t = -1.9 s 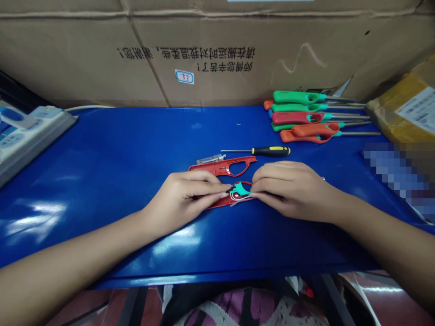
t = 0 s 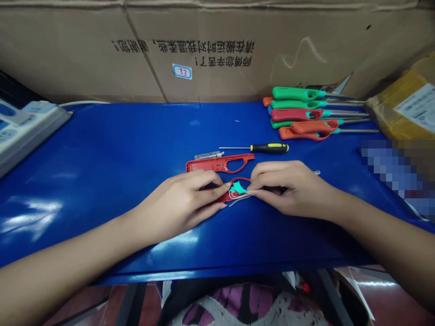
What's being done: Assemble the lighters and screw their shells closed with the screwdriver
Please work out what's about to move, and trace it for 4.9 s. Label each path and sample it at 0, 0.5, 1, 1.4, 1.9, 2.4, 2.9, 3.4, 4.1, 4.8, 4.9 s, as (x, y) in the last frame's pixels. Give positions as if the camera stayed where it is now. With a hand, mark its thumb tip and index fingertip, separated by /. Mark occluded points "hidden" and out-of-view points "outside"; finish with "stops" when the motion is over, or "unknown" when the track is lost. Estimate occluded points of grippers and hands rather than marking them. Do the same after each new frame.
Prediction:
right hand: (253, 191)/(253, 198) (253, 194)/(251, 200) (253, 193)/(250, 201) (254, 193)/(251, 202) (258, 190)/(250, 199) (253, 193)/(253, 196) (258, 190)/(253, 201) (250, 194)/(249, 200) (250, 197)/(241, 185) (242, 191)/(242, 197) (242, 192)/(242, 198)

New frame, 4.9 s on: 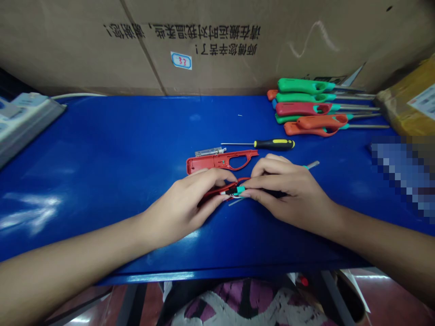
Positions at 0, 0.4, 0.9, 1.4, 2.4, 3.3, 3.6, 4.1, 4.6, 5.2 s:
clear lighter gas tank: (210, 151) (210, 151) (210, 151) (210, 151) (210, 151) (210, 151) (210, 151) (210, 151) (210, 150) (205, 139)
left hand: (227, 198)/(235, 186) (227, 199)/(233, 193) (225, 196)/(235, 192) (225, 199)/(236, 192) (223, 193)/(230, 187) (217, 200)/(234, 185) (218, 200)/(235, 184) (220, 200)/(236, 181) (203, 154)/(204, 148) (202, 141)/(198, 133)
right hand: (245, 190)/(245, 197) (247, 189)/(247, 201) (245, 190)/(242, 198) (245, 189)/(243, 198) (253, 192)/(246, 174) (261, 202)/(240, 190) (258, 208)/(238, 198) (258, 198)/(247, 195) (248, 202)/(242, 200) (250, 194)/(245, 195)

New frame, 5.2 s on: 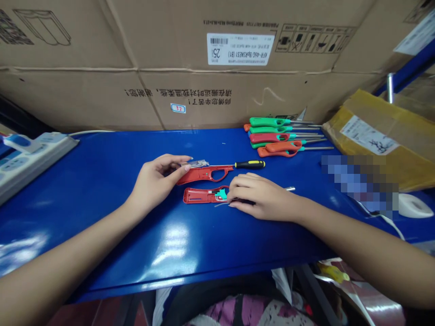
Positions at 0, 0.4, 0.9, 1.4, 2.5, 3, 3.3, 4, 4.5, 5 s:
clear lighter gas tank: (196, 164) (194, 164) (208, 189) (212, 195) (212, 198) (212, 199) (212, 199) (212, 200) stops
left hand: (193, 166)/(191, 160) (192, 167)/(189, 161) (202, 194)/(211, 188) (205, 193)/(212, 193) (207, 187)/(201, 218) (209, 188)/(200, 219) (209, 188)/(200, 219) (210, 191)/(200, 221) stops
right hand: (232, 205)/(228, 206) (236, 203)/(234, 203) (236, 195)/(240, 198) (236, 192)/(232, 192) (232, 201)/(231, 205) stops

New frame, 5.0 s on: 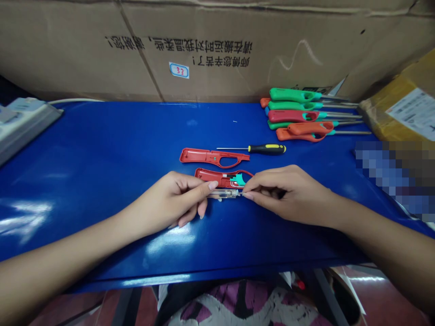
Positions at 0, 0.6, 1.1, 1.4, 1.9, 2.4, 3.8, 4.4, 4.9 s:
clear lighter gas tank: (223, 194) (224, 194) (224, 195) (224, 197) (222, 191) (221, 189) (214, 181) stops
left hand: (218, 184)/(203, 215) (219, 184)/(202, 216) (221, 186)/(201, 217) (223, 189)/(201, 218) (222, 180)/(202, 214) (218, 178)/(202, 213) (208, 182)/(215, 177) (207, 186)/(215, 178) (207, 187)/(215, 182)
right hand: (247, 194)/(246, 199) (248, 195)/(243, 199) (247, 198)/(242, 203) (247, 201)/(243, 206) (249, 192)/(242, 195) (248, 189)/(240, 195) (248, 188)/(231, 177) (246, 198)/(225, 182) (243, 204)/(223, 180)

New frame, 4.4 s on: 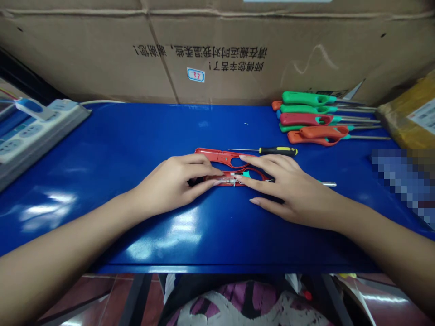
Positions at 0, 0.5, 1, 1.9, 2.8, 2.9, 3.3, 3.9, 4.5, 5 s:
left hand: (219, 183)/(227, 177) (219, 184)/(227, 181) (221, 190)/(241, 179) (217, 189)/(241, 183) (215, 189)/(243, 185) (214, 189)/(242, 184) stops
right hand: (256, 198)/(236, 181) (253, 203)/(234, 179) (276, 178)/(273, 175) (273, 179)/(273, 184) (273, 177)/(274, 185) (273, 178)/(272, 185) (281, 181)/(277, 189) (275, 180)/(276, 188) (274, 175)/(271, 182) (264, 175)/(275, 180)

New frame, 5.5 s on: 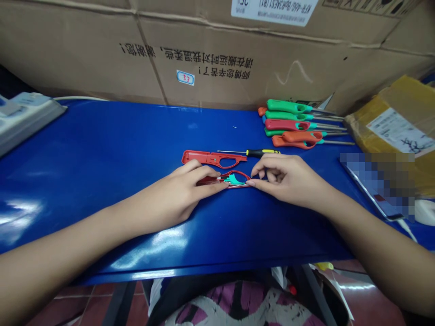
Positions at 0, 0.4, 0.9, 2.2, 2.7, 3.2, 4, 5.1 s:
red lighter body with green trigger and metal nozzle: (233, 181) (233, 182) (234, 182) (229, 189) (232, 190) (231, 187) (229, 188) (234, 183)
red lighter shell cover: (213, 158) (213, 158) (213, 158) (225, 179) (226, 183) (225, 180) (223, 182) (230, 178)
left hand: (202, 192)/(231, 186) (202, 193)/(233, 186) (209, 192)/(230, 184) (205, 165)/(209, 168) (208, 169)/(213, 176) (209, 187)/(212, 177) (201, 192)/(204, 181) (218, 190)/(226, 174)
right hand: (249, 182)/(254, 180) (248, 183)/(252, 185) (253, 178)/(250, 178) (245, 193)/(237, 170) (242, 192)/(236, 176) (243, 186)/(230, 168) (241, 190)/(229, 170) (249, 183)/(234, 164)

